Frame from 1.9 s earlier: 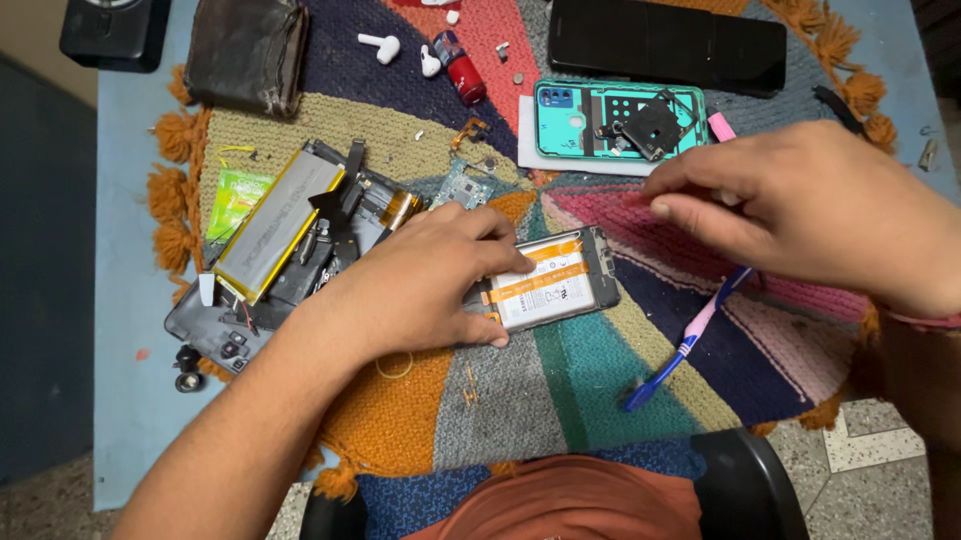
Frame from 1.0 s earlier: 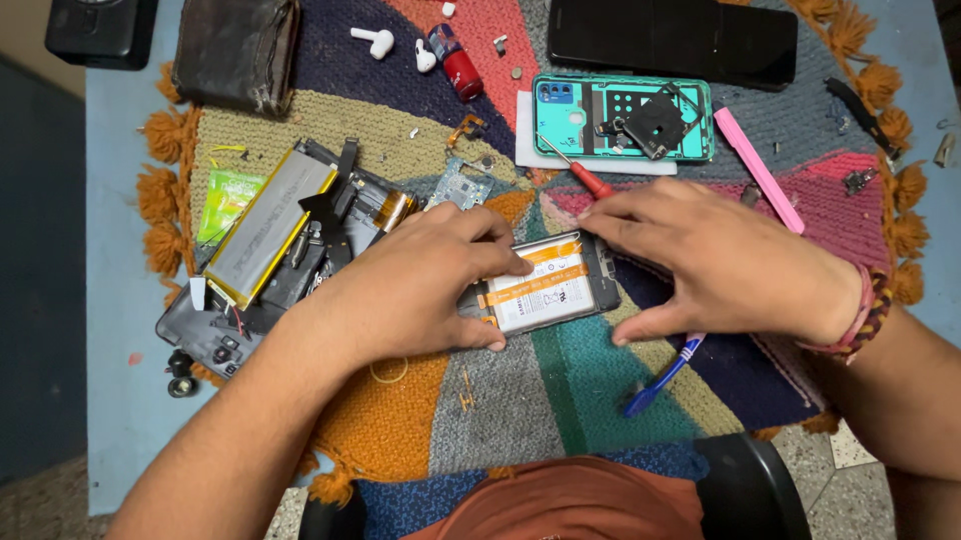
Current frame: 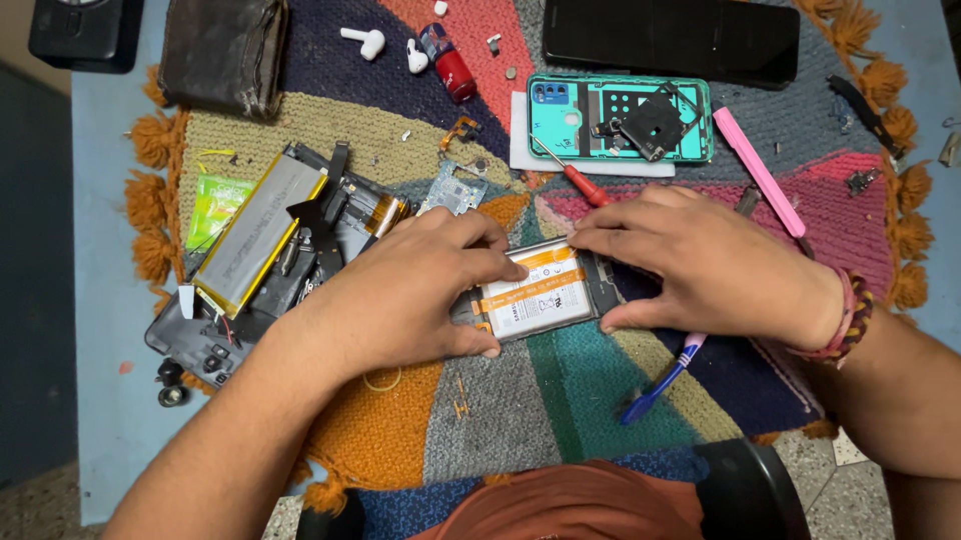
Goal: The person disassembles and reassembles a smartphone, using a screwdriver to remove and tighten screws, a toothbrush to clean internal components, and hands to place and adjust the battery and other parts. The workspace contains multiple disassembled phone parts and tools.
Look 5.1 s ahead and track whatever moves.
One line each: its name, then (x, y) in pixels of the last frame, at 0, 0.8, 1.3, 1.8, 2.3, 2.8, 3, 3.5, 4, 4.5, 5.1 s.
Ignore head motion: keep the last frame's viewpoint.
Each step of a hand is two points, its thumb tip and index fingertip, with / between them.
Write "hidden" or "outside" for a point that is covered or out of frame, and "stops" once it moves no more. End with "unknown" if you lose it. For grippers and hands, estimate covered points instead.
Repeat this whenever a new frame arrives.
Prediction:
red-handled screwdriver: (587, 187) (595, 196) (597, 196) (689, 205) (684, 206) (680, 204) (680, 204) (680, 201) (673, 206) stops
right hand: (614, 334)/(580, 239) (632, 250)/(626, 207) (633, 229)/(622, 188) (676, 224)/(705, 200) (666, 225)/(701, 197) (658, 227)/(695, 189) (661, 222)/(692, 187) (665, 220)/(698, 187) (676, 239)/(674, 204) (654, 247)/(654, 183) (656, 239)/(653, 181)

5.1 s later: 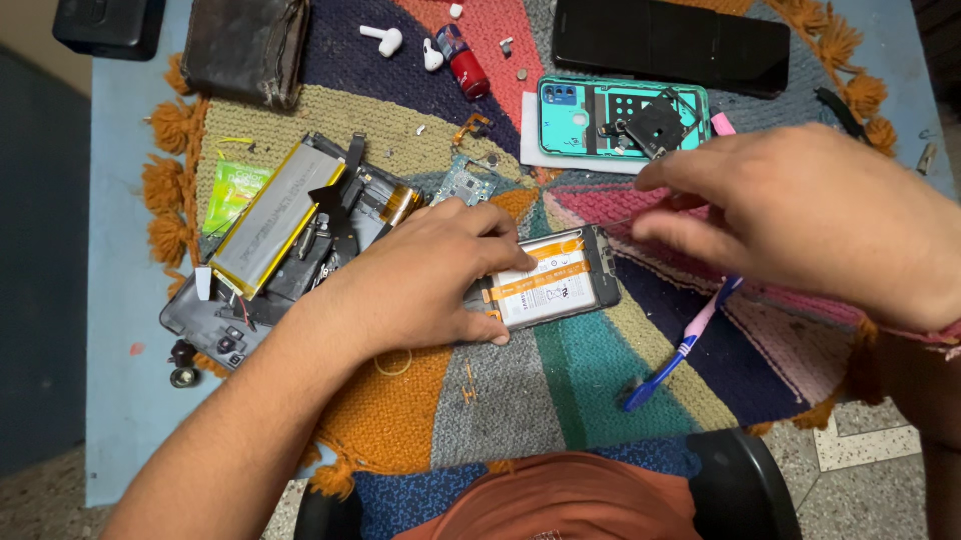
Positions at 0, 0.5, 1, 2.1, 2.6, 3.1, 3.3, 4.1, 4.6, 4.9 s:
red-handled screwdriver: (680, 201) (675, 202) hidden (688, 201) (633, 145) (622, 187) stops
black phone speaker cover: (602, 266) (602, 266) (602, 266) (602, 266) (602, 266) (606, 272) (606, 273) (617, 278) (629, 264) (644, 210)
right hand: (664, 232)/(661, 177) (653, 238)/(655, 181) (669, 243)/(661, 210) (673, 227)/(652, 192) (675, 191)/(653, 159) (613, 328)/(580, 222) (616, 329)/(583, 231) (619, 323)/(587, 249) (635, 315)/(598, 226) (640, 264)/(626, 172)

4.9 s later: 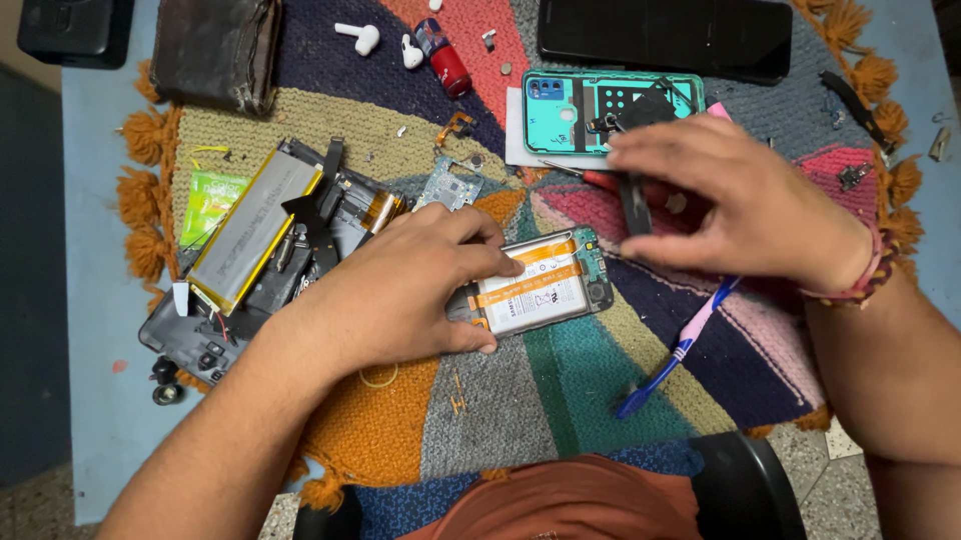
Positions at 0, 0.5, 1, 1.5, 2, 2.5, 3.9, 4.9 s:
black phone speaker cover: (635, 202) (648, 159) (645, 156) (648, 152) (639, 153) stops
left hand: (485, 352)/(511, 275) (485, 348)/(511, 274) (492, 332)/(508, 274) (490, 334)/(510, 280) (494, 341)/(511, 283) (488, 344)/(509, 284) (484, 338)/(502, 275) (488, 307)/(499, 275)
right hand: (633, 258)/(615, 162) (637, 207)/(639, 123) (645, 209)/(640, 143) (656, 204)/(658, 139) (700, 463)/(704, 453) (670, 424)/(634, 421) (667, 426)/(636, 421) (661, 458)/(668, 436)

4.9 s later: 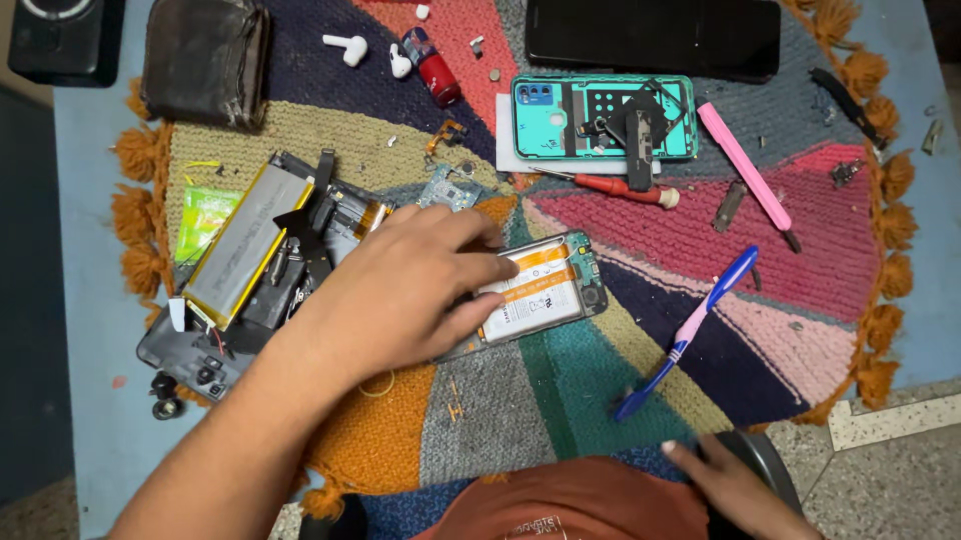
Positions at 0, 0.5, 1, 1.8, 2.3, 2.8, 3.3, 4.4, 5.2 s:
opened phone with white battery and orange tape: (514, 297) (514, 279) (517, 281) (511, 269) (514, 273) stops
left hand: (491, 309)/(502, 277) (534, 354)/(562, 260) (537, 365)/(558, 257) (534, 357)/(542, 242) (539, 364)/(548, 243) (536, 365)/(544, 248) stops
right hand: (670, 447)/(677, 424) (767, 478)/(734, 440) (695, 204)/(690, 178) (612, 235)/(608, 214) (609, 263)/(587, 234) stops

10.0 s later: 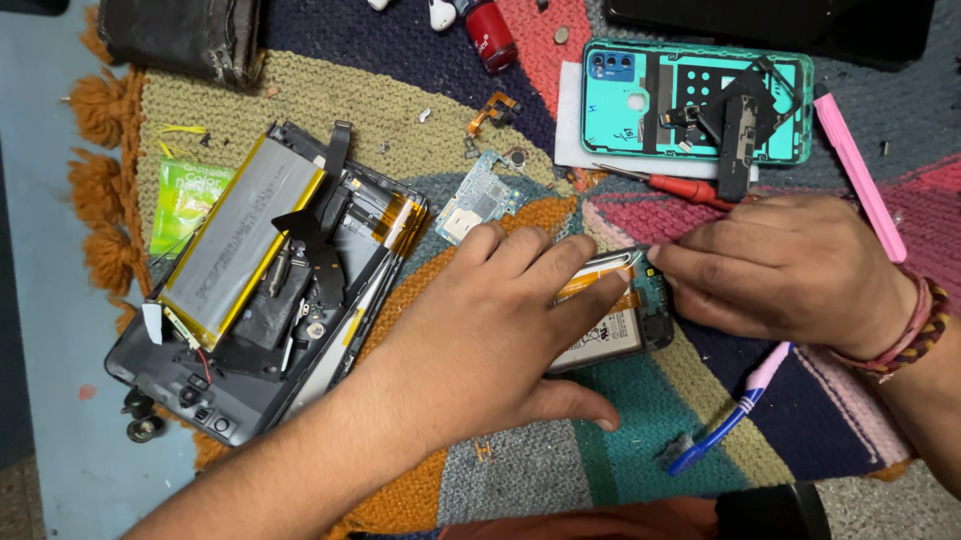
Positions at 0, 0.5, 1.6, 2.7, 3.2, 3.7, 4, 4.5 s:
left hand: (607, 436)/(617, 279) (607, 435)/(615, 284) (606, 437)/(617, 283) (602, 433)/(615, 287) (577, 402)/(621, 287) (568, 393)/(624, 287) (574, 394)/(633, 289) (578, 392)/(640, 285)
right hand: (673, 281)/(662, 255) (674, 288)/(659, 259) (671, 295)/(655, 258) (669, 301)/(649, 259) (666, 262)/(662, 250) (698, 239)/(698, 217) (710, 228)/(709, 191) (705, 222)/(704, 176)

